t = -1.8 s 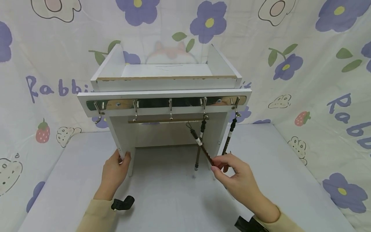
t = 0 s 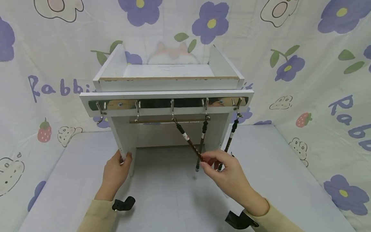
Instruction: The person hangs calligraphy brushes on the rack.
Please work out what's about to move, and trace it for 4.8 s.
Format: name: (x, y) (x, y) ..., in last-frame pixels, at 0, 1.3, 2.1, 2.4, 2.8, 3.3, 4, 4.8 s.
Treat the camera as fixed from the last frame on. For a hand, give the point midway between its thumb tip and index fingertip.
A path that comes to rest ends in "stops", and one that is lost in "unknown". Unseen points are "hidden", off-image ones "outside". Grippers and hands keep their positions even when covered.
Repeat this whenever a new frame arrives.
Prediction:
brown calligraphy brush: (198, 154) (193, 155) (179, 154) (177, 153) (174, 151) stops
right hand: (203, 157) (198, 157) (183, 158) (180, 156) (178, 154) (177, 154) (188, 159) (223, 169)

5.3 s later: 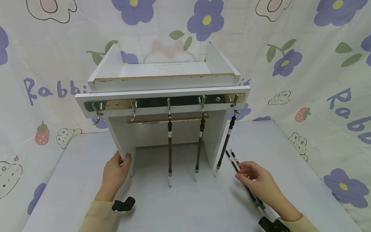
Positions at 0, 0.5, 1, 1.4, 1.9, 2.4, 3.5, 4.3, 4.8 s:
reddish-brown calligraphy brush: (238, 163) (238, 163) (238, 163) (238, 163) (238, 163) (245, 181) (244, 177) (250, 161) (248, 154)
right hand: (235, 166) (246, 165) (248, 168) (247, 170) (245, 170) (245, 171) (245, 172) (251, 155) (250, 151)

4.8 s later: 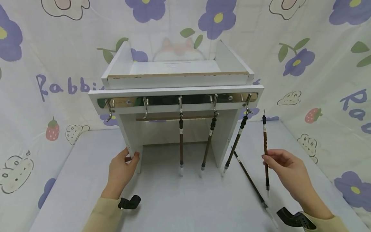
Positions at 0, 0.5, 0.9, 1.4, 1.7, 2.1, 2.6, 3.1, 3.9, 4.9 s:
reddish-brown calligraphy brush: (266, 155) (269, 147) (266, 146) (251, 147) (238, 148) (227, 151) (215, 153) (203, 153) (185, 153) (178, 150)
right hand: (260, 152) (262, 148) (260, 147) (247, 150) (236, 151) (227, 152) (217, 154) (206, 154) (190, 155) (183, 152)

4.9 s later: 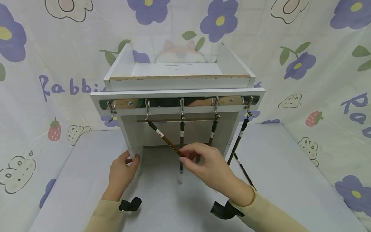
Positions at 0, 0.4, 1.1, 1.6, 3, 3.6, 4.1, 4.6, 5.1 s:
reddish-brown calligraphy brush: (179, 152) (178, 152) (174, 154) (175, 155) (177, 154) (173, 154) (162, 157) (156, 153) (156, 153)
right hand: (184, 154) (184, 154) (181, 154) (180, 155) (182, 154) (179, 155) (168, 157) (163, 155) (162, 154)

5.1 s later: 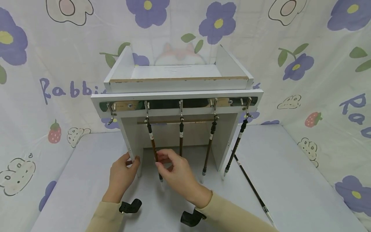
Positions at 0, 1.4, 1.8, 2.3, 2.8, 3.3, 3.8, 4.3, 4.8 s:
right hand: (162, 155) (190, 166) (204, 168) (219, 170) (231, 171) (241, 168) (244, 170) (245, 172) (246, 173)

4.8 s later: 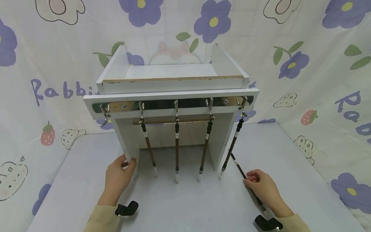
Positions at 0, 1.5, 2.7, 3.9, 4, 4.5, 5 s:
dark brown calligraphy brush: (248, 181) (261, 161) (233, 155) (178, 156) (174, 157) (157, 157) (146, 156)
right hand: (243, 172) (255, 157) (231, 155) (183, 156) (180, 157) (165, 157) (156, 156)

